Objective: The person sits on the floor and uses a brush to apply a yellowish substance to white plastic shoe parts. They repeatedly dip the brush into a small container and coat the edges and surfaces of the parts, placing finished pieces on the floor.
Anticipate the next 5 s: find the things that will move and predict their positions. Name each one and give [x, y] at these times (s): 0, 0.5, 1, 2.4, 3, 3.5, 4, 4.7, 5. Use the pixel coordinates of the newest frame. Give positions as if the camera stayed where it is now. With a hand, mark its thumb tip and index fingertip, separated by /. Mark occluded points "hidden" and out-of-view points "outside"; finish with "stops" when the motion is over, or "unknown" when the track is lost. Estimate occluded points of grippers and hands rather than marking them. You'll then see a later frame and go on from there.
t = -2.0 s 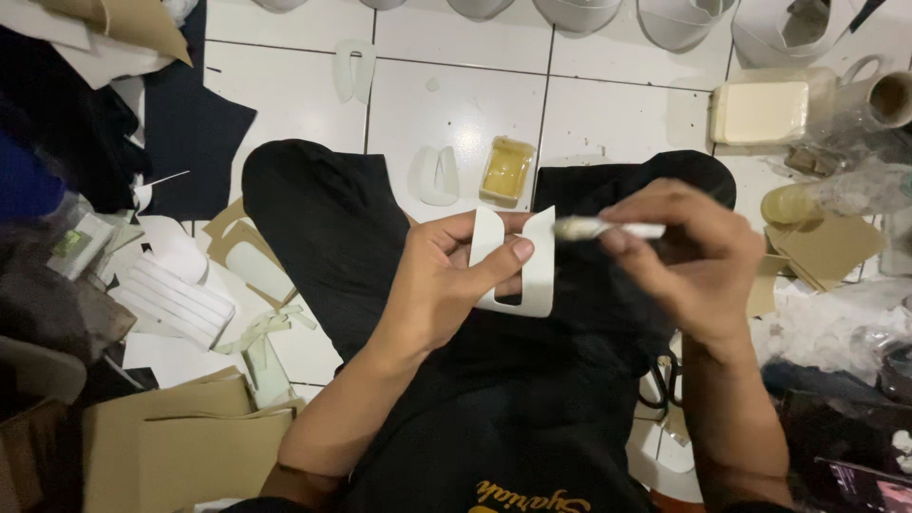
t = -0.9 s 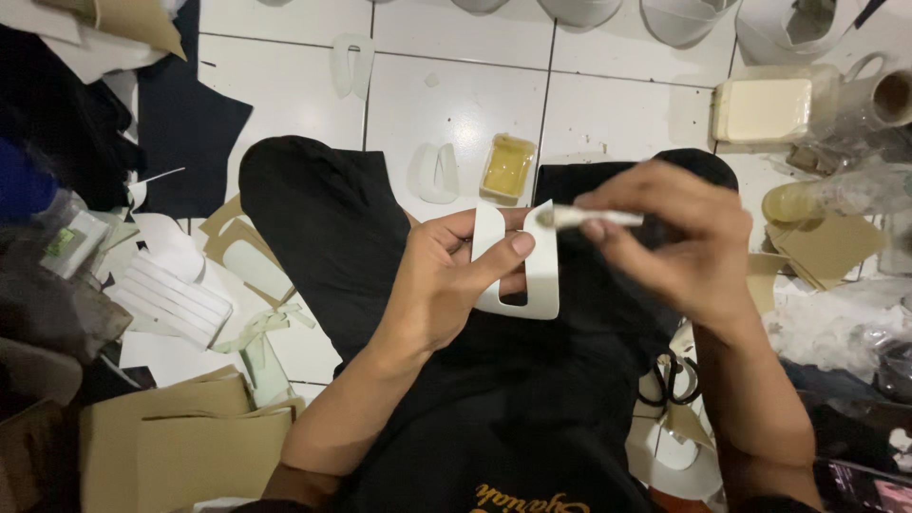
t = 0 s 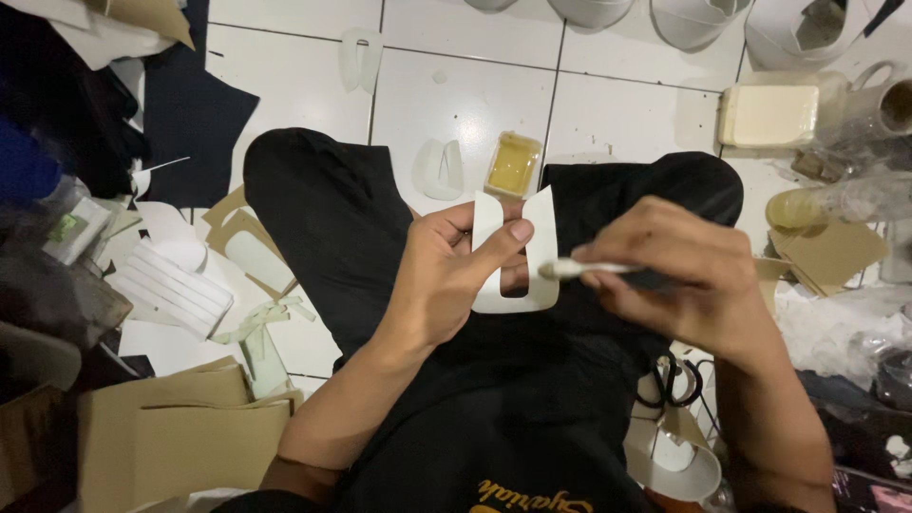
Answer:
small white glue brush: [587, 268] [588, 257] [606, 225] [620, 233] [609, 227] [595, 275] [597, 262] [584, 255] [585, 245]
white U-shaped shoe part: [516, 256] [516, 254] [523, 275] [523, 249] [534, 258] [519, 240] [522, 235] [510, 206] [510, 208]
left hand: [524, 228]/[531, 215] [523, 222]/[527, 209] [539, 247]/[547, 231] [539, 254]/[535, 266] [550, 260]/[541, 286] [539, 237]/[534, 260] [536, 229]/[533, 253] [524, 206]/[523, 210] [525, 207]/[518, 207]
right hand: [579, 285]/[578, 262] [591, 265]/[587, 250] [599, 233]/[603, 214] [623, 243]/[631, 224] [602, 240]/[605, 214] [596, 289]/[589, 265] [595, 277]/[592, 253] [587, 262]/[589, 247] [595, 253]/[593, 240]

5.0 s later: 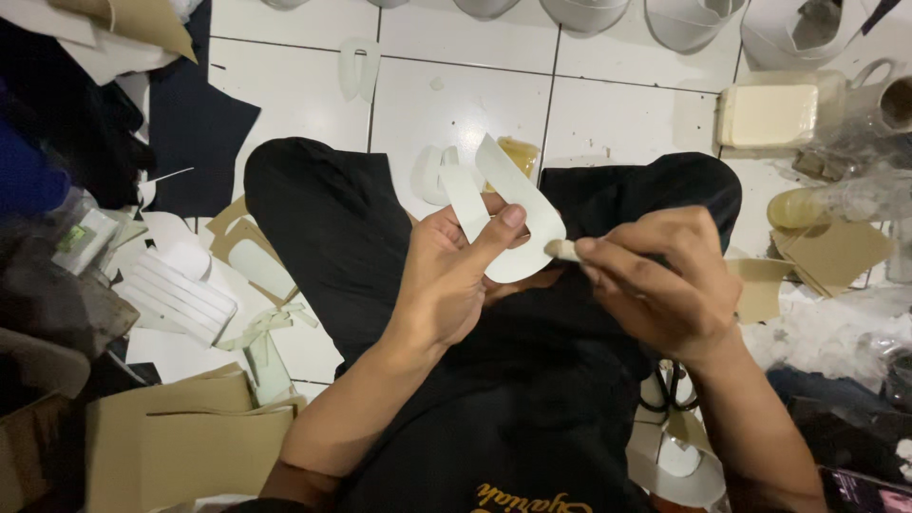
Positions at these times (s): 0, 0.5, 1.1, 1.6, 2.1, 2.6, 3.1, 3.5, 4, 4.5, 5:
small white glue brush: [577, 251] [614, 230] [598, 244] [596, 227] [597, 232] [634, 273] [604, 272] [580, 244] [512, 157] [527, 201] [551, 186]
white U-shaped shoe part: [503, 215] [524, 227] [506, 219] [510, 211] [518, 229] [501, 188] [554, 207] [507, 246] [469, 251] [475, 244] [476, 247]
left hand: [518, 214]/[512, 213] [538, 228]/[537, 234] [529, 237]/[537, 207] [538, 224]/[538, 197] [545, 248]/[551, 229] [526, 195]/[517, 180] [418, 199]/[465, 201] [507, 238]/[520, 235] [485, 239]/[472, 250] [490, 234]/[474, 245] [492, 237]/[490, 240]
right hand: [587, 259]/[585, 245] [614, 239]/[612, 219] [606, 244]/[598, 236] [608, 233]/[608, 224] [603, 231]/[603, 224] [648, 280]/[630, 267] [610, 275]/[587, 264] [575, 250]/[556, 254] [508, 171]/[510, 162] [519, 203]/[530, 200] [547, 193]/[552, 184]

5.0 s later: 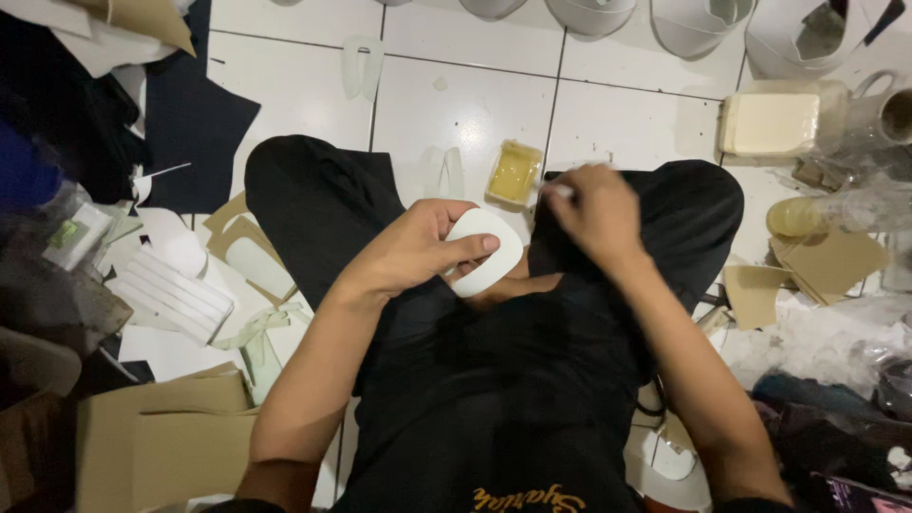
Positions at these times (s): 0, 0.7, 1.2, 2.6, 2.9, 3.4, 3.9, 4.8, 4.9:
small white glue brush: [557, 190] [575, 261] [586, 266] [631, 260] [624, 245] [627, 234] [596, 260] [599, 240] [588, 236]
white U-shaped shoe part: [484, 251] [512, 299] [530, 294] [540, 279] [536, 263] [532, 260] [529, 244] [523, 255] [521, 254]
left hand: [501, 242]/[498, 245] [530, 297]/[532, 303] [546, 291]/[551, 297] [554, 261]/[537, 285] [557, 249]/[561, 231] [546, 240]/[549, 240] [537, 214]/[537, 224] [541, 261]/[540, 238] [540, 261]/[535, 234]
right hand: [552, 196]/[557, 187] [593, 266]/[585, 254] [598, 268]/[583, 247] [643, 260]/[624, 245] [636, 248]/[626, 233] [641, 238]/[644, 227] [599, 257]/[605, 249] [605, 239]/[608, 226] [591, 241]/[600, 227]

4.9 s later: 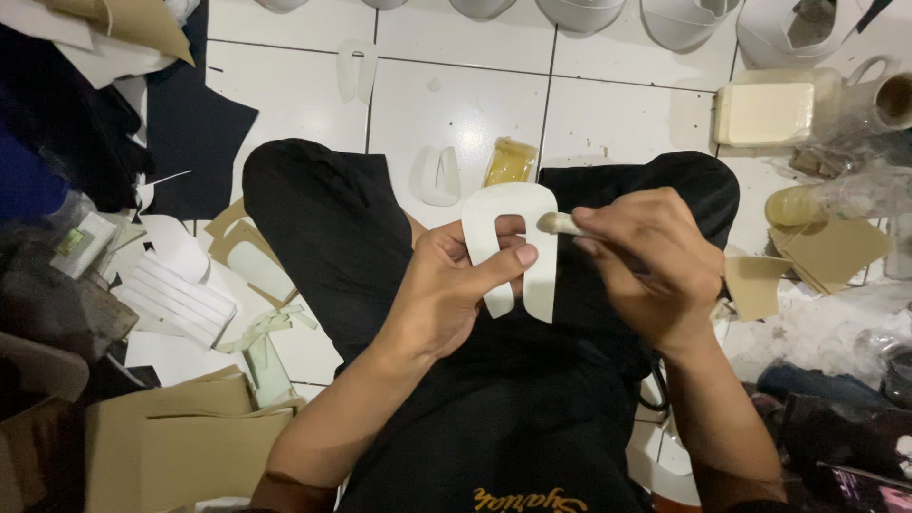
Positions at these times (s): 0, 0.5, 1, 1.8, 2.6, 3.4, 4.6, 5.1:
small white glue brush: [573, 225] [574, 223] [572, 254] [582, 268] [583, 222] [562, 270] [576, 258] [625, 220]
white U-shaped shoe part: [510, 247] [510, 246] [511, 233] [513, 231] [516, 213] [500, 192] [511, 196] [405, 112]
left hand: [528, 252]/[524, 227] [528, 251]/[527, 227] [526, 240]/[530, 214] [530, 248]/[533, 223] [534, 225]/[536, 203] [524, 208]/[516, 188] [526, 212]/[530, 191] [415, 110]/[411, 103]
right hand: [577, 231]/[584, 216] [582, 229]/[587, 219] [579, 254]/[580, 248] [583, 271]/[577, 267] [593, 228]/[599, 213] [580, 277]/[563, 275] [596, 261]/[582, 258] [630, 219]/[629, 216]

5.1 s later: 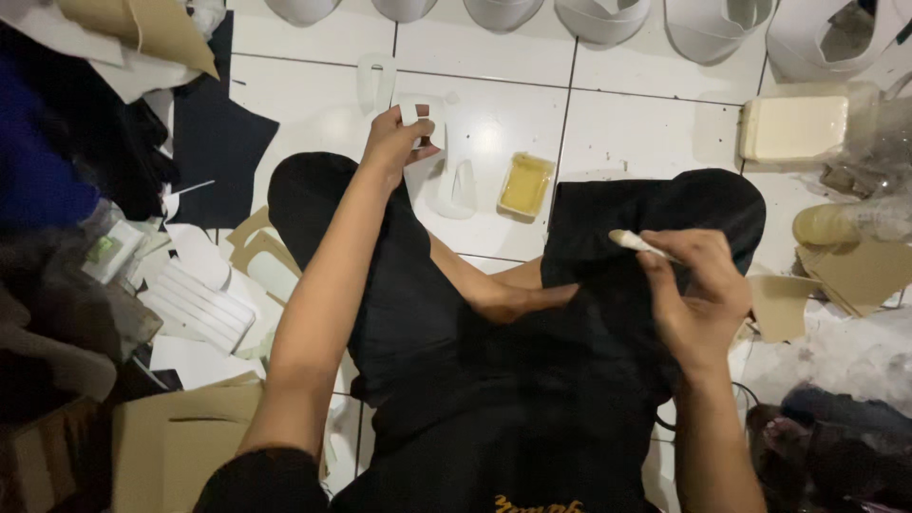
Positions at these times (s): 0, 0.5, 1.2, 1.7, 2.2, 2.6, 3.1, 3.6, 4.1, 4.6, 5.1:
small white glue brush: [644, 247] [632, 238] [630, 228] [614, 203] [529, 176] [540, 182] [538, 225] [535, 234] [543, 229] [634, 238] [617, 265]
white U-shaped shoe part: [422, 127] [431, 75] [431, 76] [422, 88] stops
white U-shaped shoe part: [452, 190] [452, 190] [452, 190] [452, 190] [458, 190] [454, 188] [434, 167] [420, 164] [449, 177] [503, 246] [527, 295]
left hand: [431, 125]/[428, 117] [429, 91]/[419, 85] [428, 80]/[405, 69] [421, 89]/[393, 80] [459, 196]/[434, 179] [450, 196]/[441, 195] [429, 160]/[425, 173] [417, 136]/[424, 147] [450, 152]/[446, 152] [516, 228]/[520, 210] [547, 275]/[554, 261]
right hand: [649, 246]/[648, 243] [636, 241]/[633, 234] [633, 229]/[629, 217] [615, 205]/[613, 195] [526, 180]/[530, 175] [536, 185]/[543, 180] [534, 228]/[549, 228] [532, 234]/[544, 235] [538, 228]/[547, 230] [627, 246]/[642, 217] [611, 268]/[619, 252]

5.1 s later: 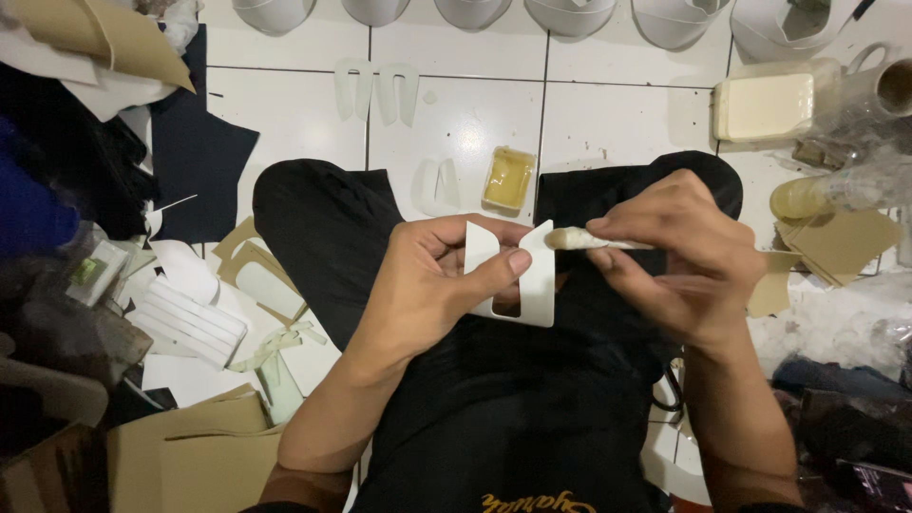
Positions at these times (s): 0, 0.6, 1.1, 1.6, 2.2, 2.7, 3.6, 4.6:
small white glue brush: [596, 241] [613, 241] [597, 274] [619, 219] [586, 283] [593, 279] [607, 248] [618, 237]
white U-shaped shoe part: [510, 276] [526, 287] [517, 273] [530, 296] [520, 243] [537, 227] [518, 273] [527, 245]
left hand: [528, 256]/[535, 243] [542, 269]/[547, 257] [531, 243]/[534, 230] [539, 263]/[549, 253] [536, 219]/[528, 201] [519, 231]/[534, 216] [534, 269]/[528, 281] [540, 260]/[532, 246]
right hand: [590, 244]/[597, 229] [599, 246]/[607, 227] [591, 286]/[588, 261] [612, 225]/[614, 203] [592, 289]/[575, 274] [593, 287]/[588, 269] [618, 256]/[627, 245] [611, 252]/[618, 211]

